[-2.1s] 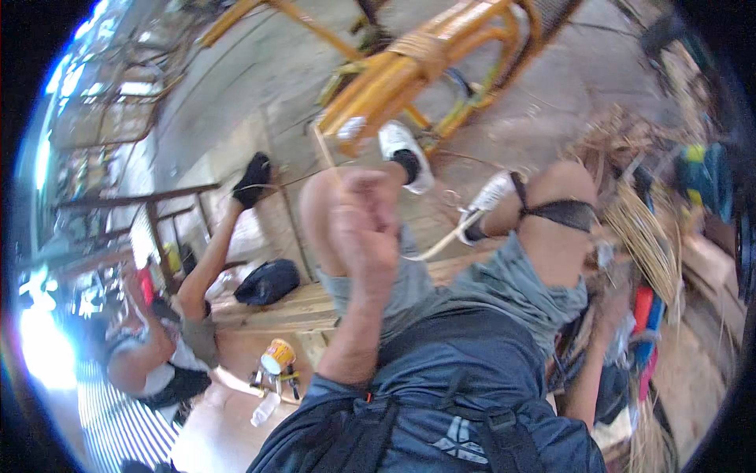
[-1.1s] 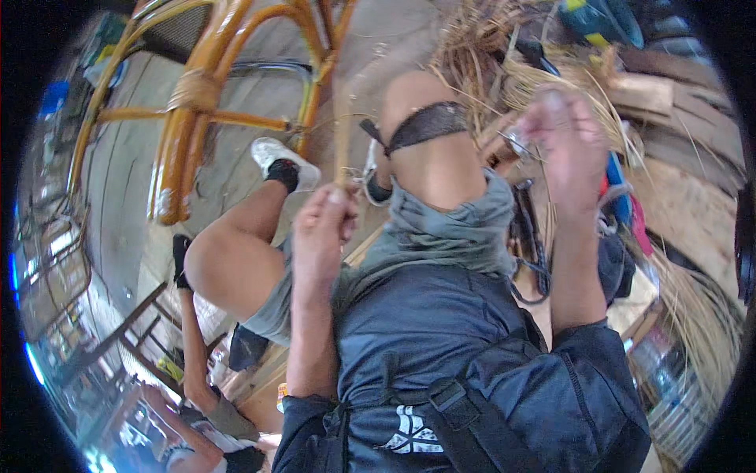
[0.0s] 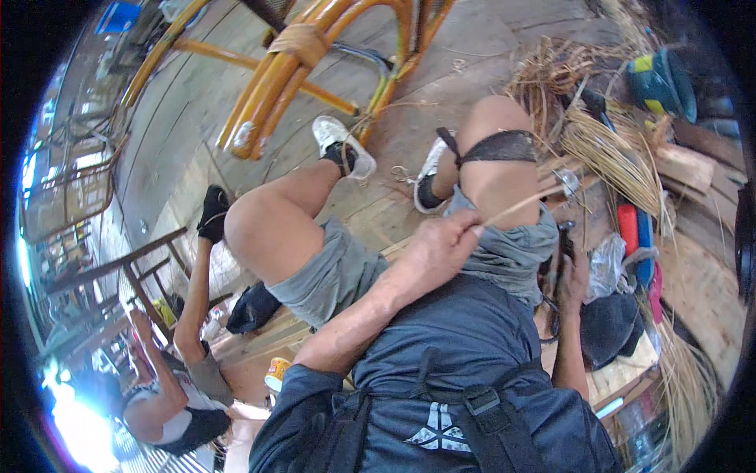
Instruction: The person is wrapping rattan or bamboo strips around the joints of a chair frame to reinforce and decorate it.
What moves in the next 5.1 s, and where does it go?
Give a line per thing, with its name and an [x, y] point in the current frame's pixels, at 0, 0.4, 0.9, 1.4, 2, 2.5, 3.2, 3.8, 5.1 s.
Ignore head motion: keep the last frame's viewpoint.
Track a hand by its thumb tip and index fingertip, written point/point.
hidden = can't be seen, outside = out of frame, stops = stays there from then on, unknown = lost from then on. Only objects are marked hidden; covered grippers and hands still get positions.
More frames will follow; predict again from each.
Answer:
thin pale rattan strip: [496, 216] [479, 197] [438, 213] [447, 231] [422, 232] [438, 216] [392, 213] [284, 165] [262, 150]
dark-handled knife: [563, 251] [539, 254] [460, 232] [469, 247] [453, 242] [441, 238] hidden hidden hidden
left hand: [477, 229]/[479, 221] [465, 217]/[471, 212] [421, 233]/[423, 229] [427, 256]/[426, 252] [401, 261]/[401, 259] [415, 245]/[416, 239] [374, 235]/[375, 222] [261, 164]/[257, 152] [221, 132]/[234, 135]
right hand: [570, 257]/[575, 247] [543, 241]/[525, 207] [435, 240]/[436, 217] [445, 235]/[444, 229] [496, 211]/[492, 200] [425, 241]/[423, 231] [579, 243]/[583, 238] [334, 179]/[324, 183] [292, 160]/[291, 173]

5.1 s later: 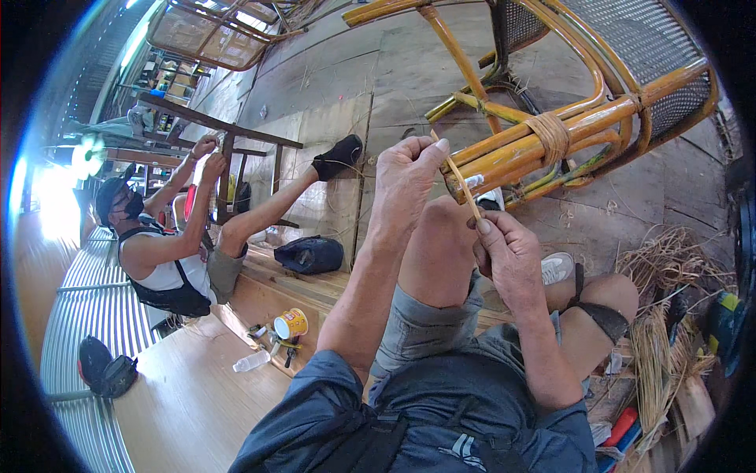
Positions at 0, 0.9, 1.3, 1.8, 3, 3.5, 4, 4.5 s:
thin pale rattan strip: [463, 189] [462, 185] [467, 190] [468, 202] [449, 179] [458, 188] [454, 183] [450, 176]
left hand: [441, 142]/[446, 152] [439, 150]/[441, 149] [447, 155]/[447, 155] [440, 154]/[445, 155] [439, 150]/[442, 156] [448, 153]/[447, 157] [450, 158]/[452, 159] [445, 159]/[448, 161]
right hand: [481, 221]/[469, 226] [479, 208]/[467, 223] [487, 217]/[477, 234] [488, 247]/[477, 265] [459, 200]/[456, 217] [441, 180]/[447, 166] [436, 137]/[437, 150] [435, 125]/[442, 135]

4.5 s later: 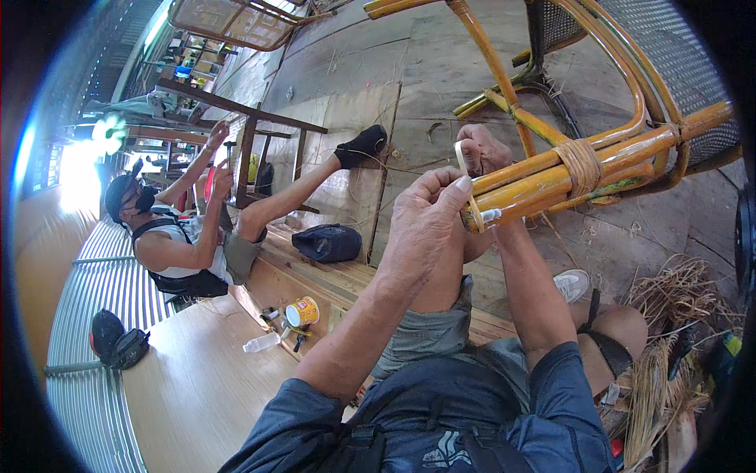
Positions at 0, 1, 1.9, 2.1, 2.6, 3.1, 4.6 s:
thin pale rattan strip: [470, 195] [479, 213] [492, 234] [489, 232] [510, 274] [488, 229] [485, 224]
left hand: [465, 180]/[469, 180] [465, 172]/[457, 162] [457, 164]/[458, 160] [456, 172]/[456, 165] [491, 204]/[454, 159] [476, 204]/[455, 170] [476, 202]/[445, 168]
right hand: [459, 138]/[466, 146] [509, 92]/[482, 105] [529, 263]/[489, 259] [552, 267]/[496, 252] [487, 328]/[468, 322] [496, 252]/[489, 270] [495, 248]/[488, 266]

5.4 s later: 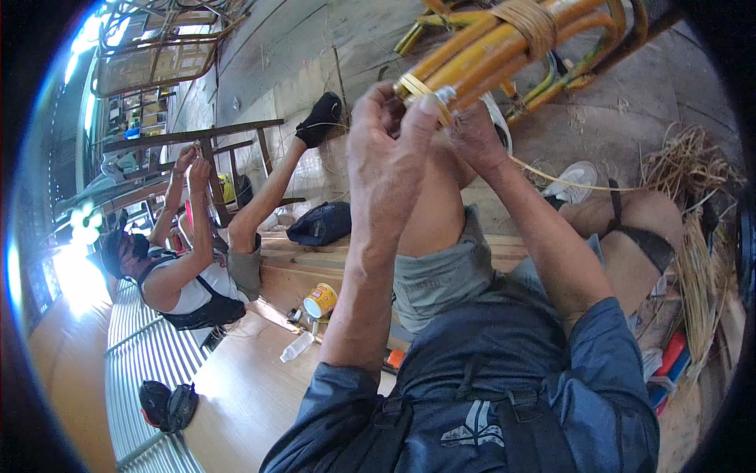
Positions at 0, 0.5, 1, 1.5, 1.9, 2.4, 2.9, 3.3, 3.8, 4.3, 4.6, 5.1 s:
thin pale rattan strip: [439, 109] [438, 99] [419, 81] [437, 80] [485, 135] [496, 146] [450, 108] [434, 103] [428, 98] [442, 94] [429, 84] [468, 42]
left hand: [429, 101]/[395, 91] [432, 101]/[414, 76] [433, 96]/[412, 72] [442, 97]/[411, 70] [442, 99]/[404, 72] [442, 100]/[389, 75] [394, 97]/[414, 89] [412, 95]/[420, 86] [401, 93]/[426, 88] [422, 94]/[426, 75] [427, 93]/[424, 71] [428, 82]/[438, 65]
right hand: [432, 103]/[429, 97] [439, 71]/[441, 69] [331, 24]/[356, 36] [458, 1]/[433, 1] [538, 195]/[530, 209] [550, 211]/[532, 228] [475, 139]/[476, 160] [459, 128]/[461, 146] [432, 102]/[435, 88] [521, 135]/[510, 136] [352, 7]/[361, 21] unknown

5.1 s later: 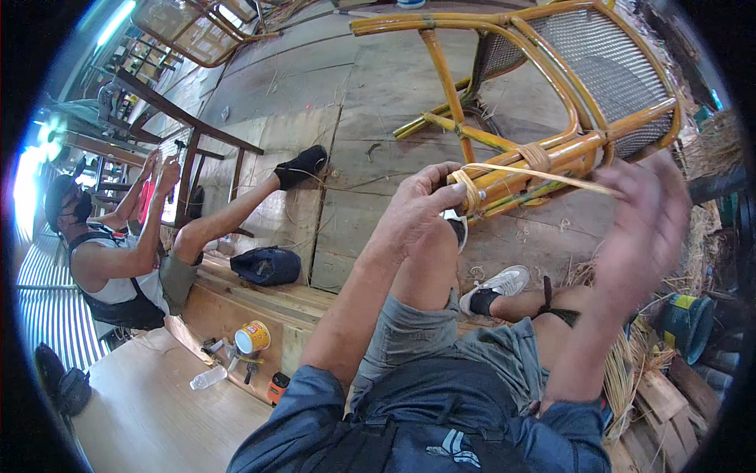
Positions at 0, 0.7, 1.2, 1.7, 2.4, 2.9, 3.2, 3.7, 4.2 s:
thin pale rattan strip: [508, 169] [491, 188] [470, 192] [469, 181] [468, 178] [464, 182] [477, 185] [475, 193] [469, 193]
left hand: [463, 181]/[464, 169] [460, 183]/[461, 170] [462, 184]/[465, 171] [465, 183]/[469, 170] [470, 190]/[459, 163] [449, 152]/[449, 164] [454, 159]/[446, 162] [454, 161]/[455, 165] [445, 159]/[449, 165]
right hand: [643, 192]/[640, 168] [477, 215]/[471, 217] [535, 208]/[519, 197] [472, 150]/[478, 144] [430, 86]/[426, 63] [483, 155]/[485, 179] [502, 202]/[493, 224] [490, 217]/[479, 235] [489, 225]/[479, 237]

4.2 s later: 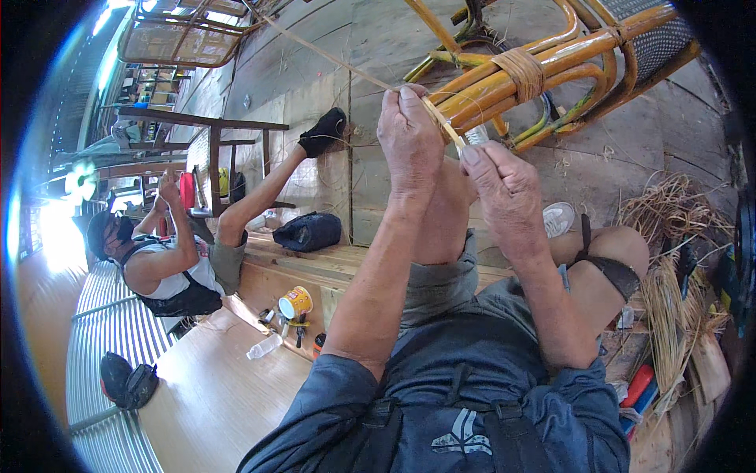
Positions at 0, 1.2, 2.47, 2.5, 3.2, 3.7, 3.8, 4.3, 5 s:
thin pale rattan strip: [442, 122] [422, 117] [397, 119] [394, 114] [393, 112] [398, 114] [399, 115] [400, 113] [415, 125]
thin metal awl: hidden hidden hidden hidden [613, 342] [621, 338] [629, 339] [627, 334] [657, 308]
left hand: [405, 91]/[420, 96] [459, 119]/[397, 91] [430, 133]/[392, 106] [428, 129]/[391, 103] [427, 124]/[385, 87] [430, 128]/[387, 88] [431, 128]/[389, 88] [432, 128]/[388, 85] [444, 143]/[399, 91]
right hand: [467, 154]/[463, 171] [450, 152]/[447, 164] [606, 221]/[600, 204] [633, 255]/[631, 239] [615, 341]/[622, 338] [625, 339]/[630, 334] [628, 345]/[634, 339] [629, 338]/[630, 335] [658, 328]/[659, 320]

